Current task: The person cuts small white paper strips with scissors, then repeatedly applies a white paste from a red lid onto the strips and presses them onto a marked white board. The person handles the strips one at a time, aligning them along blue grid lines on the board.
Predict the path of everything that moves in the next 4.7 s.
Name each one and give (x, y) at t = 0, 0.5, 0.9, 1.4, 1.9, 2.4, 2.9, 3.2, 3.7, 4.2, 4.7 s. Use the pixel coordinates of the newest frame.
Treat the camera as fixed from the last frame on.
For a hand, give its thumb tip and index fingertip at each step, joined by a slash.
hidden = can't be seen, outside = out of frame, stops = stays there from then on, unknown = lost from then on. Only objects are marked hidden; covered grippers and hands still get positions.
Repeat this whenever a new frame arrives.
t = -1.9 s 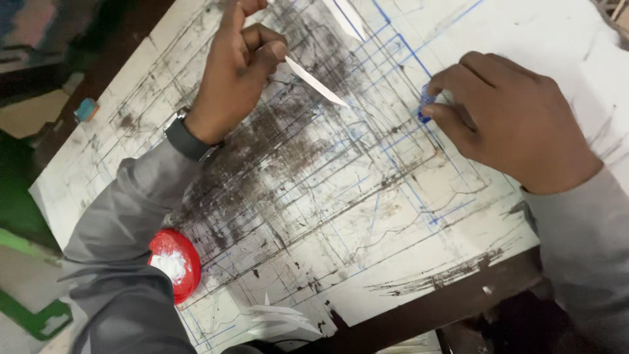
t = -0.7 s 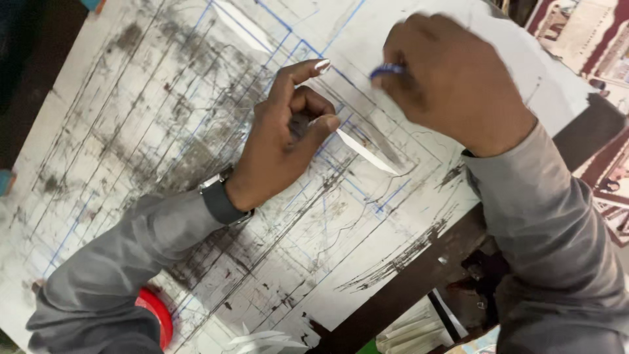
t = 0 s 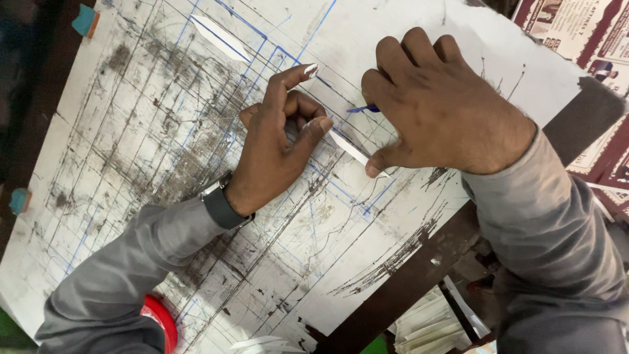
blue pen: (366, 108) (364, 108) (367, 107) (366, 107) (367, 106) (354, 67) hidden hidden hidden hidden hidden
left hand: (330, 121)/(310, 69) (328, 120)/(308, 66) (335, 125)/(312, 63) (336, 130)/(315, 62) (328, 108)/(303, 53) (327, 116)/(305, 52) (322, 115)/(302, 58) (279, 118)/(266, 66) outside outside outside
right hand: (382, 172)/(383, 97) (386, 172)/(381, 94) (383, 174)/(392, 97) (382, 173)/(389, 96) (382, 175)/(392, 99) (364, 83)/(380, 65) outside (443, 8)/outside (381, 175)/(378, 166) outside outside

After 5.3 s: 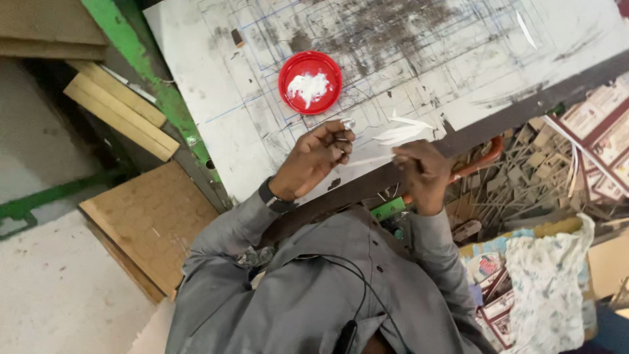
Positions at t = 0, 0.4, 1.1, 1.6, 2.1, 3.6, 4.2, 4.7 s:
white paper strip: (371, 160) (370, 185) (384, 179) (395, 173) (384, 180) (427, 129) (536, 23) (535, 19)
left hand: (338, 152)/(344, 129) (370, 187)/(380, 170) (373, 195)/(381, 190) (379, 185)/(367, 174) (379, 189)/(383, 175) (411, 115)/(406, 85) outside outside
right hand: (407, 155)/(400, 150) (398, 165)/(407, 158) (398, 161)/(414, 155) (391, 173)/(386, 166) (384, 174)/(396, 167) (427, 132)/(426, 126) (553, 16)/outside (551, 22)/outside

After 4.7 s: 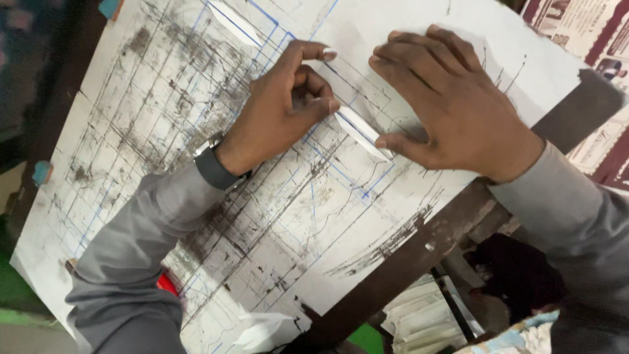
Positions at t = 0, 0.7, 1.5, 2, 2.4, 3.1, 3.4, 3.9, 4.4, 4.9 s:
left hand: (335, 103)/(331, 56) (338, 109)/(336, 55) (335, 100)/(326, 36) (341, 105)/(329, 45) (340, 105)/(332, 47) (339, 103)/(332, 46) (338, 102)/(333, 49) (337, 102)/(332, 47) (342, 103)/(328, 28) (342, 107)/(330, 37)
right hand: (375, 144)/(375, 61) (373, 148)/(374, 71) (376, 150)/(358, 118) (376, 152)/(358, 119) (377, 152)/(359, 121) (375, 152)/(355, 120) (373, 153)/(355, 119) (371, 151)/(359, 95) (373, 151)/(365, 77) (384, 152)/(354, 100)

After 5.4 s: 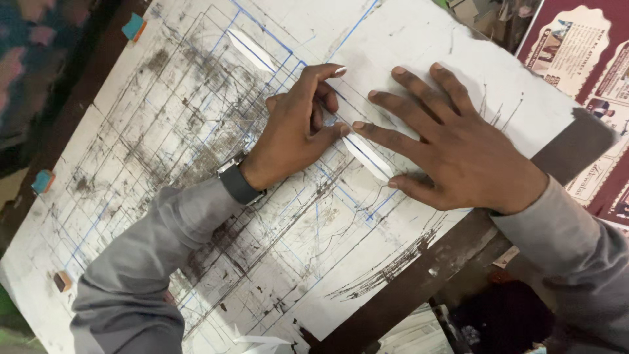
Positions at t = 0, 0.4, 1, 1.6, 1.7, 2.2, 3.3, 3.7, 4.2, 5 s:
red lid with white paste: (160, 299) (160, 299) (160, 299) (160, 299) (160, 299) (152, 299) (119, 340) (115, 320) (57, 345) (57, 345)
white paper strip: hidden hidden hidden hidden hidden (255, 346) hidden hidden hidden outside
left hand: (349, 132)/(342, 68) (351, 133)/(346, 71) (343, 134)/(339, 77) outside/(147, 344) outside outside/(95, 351) outside (153, 344)/(49, 340) outside outside
right hand: (387, 182)/(361, 128) (395, 170)/(361, 127) (395, 169)/(361, 127) (398, 129)/(411, 85) (394, 159)/(409, 116) (277, 351)/(275, 338) outside outside outside outside

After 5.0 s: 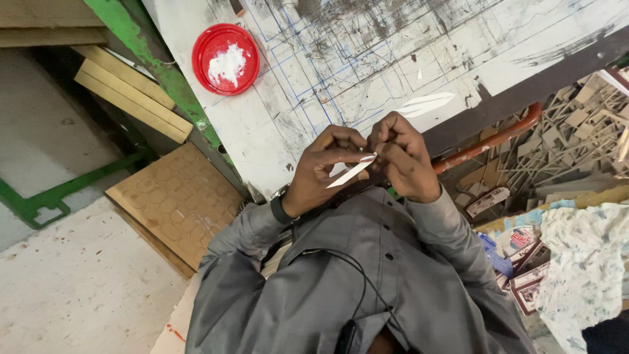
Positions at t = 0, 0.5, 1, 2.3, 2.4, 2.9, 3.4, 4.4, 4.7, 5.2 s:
white paper strip: (352, 171) (369, 164) (372, 153) (362, 159) (360, 157) (355, 136) (299, 85) outside outside (261, 14)
left hand: (367, 175)/(372, 156) (363, 181)/(361, 172) (354, 166)/(333, 160) (352, 161)/(352, 154) (353, 159)/(353, 155) (348, 160)/(343, 157) (285, 76)/(266, 38) outside outside outside
right hand: (380, 145)/(385, 137) (391, 141)/(397, 128) (368, 157)/(363, 146) (373, 145)/(369, 147) (371, 144)/(366, 145) (360, 126)/(357, 125) (310, 87)/(303, 75) outside outside outside

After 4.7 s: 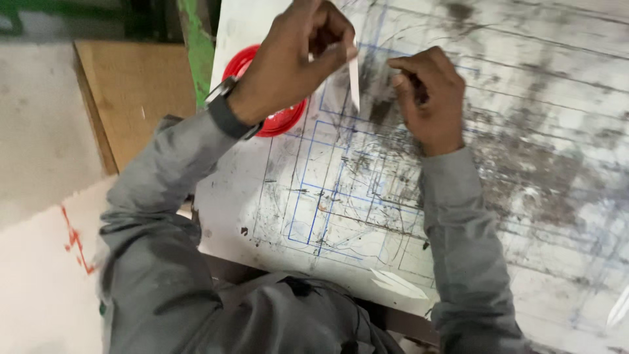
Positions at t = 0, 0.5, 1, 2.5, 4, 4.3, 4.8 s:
white paper strip: (354, 81) (327, 101) (349, 81) stops
left hand: (353, 51)/(348, 5) (323, 77)/(313, 24) (353, 50)/outside (352, 55)/outside (314, 35)/outside (233, 131)/(217, 81) (251, 123)/(244, 82)
right hand: (398, 74)/(394, 66) (388, 78)/(385, 79) (369, 111)/(366, 110) (356, 122)/(344, 107) (364, 104)/(366, 88) (364, 202)/(372, 187) (414, 323)/(426, 318)

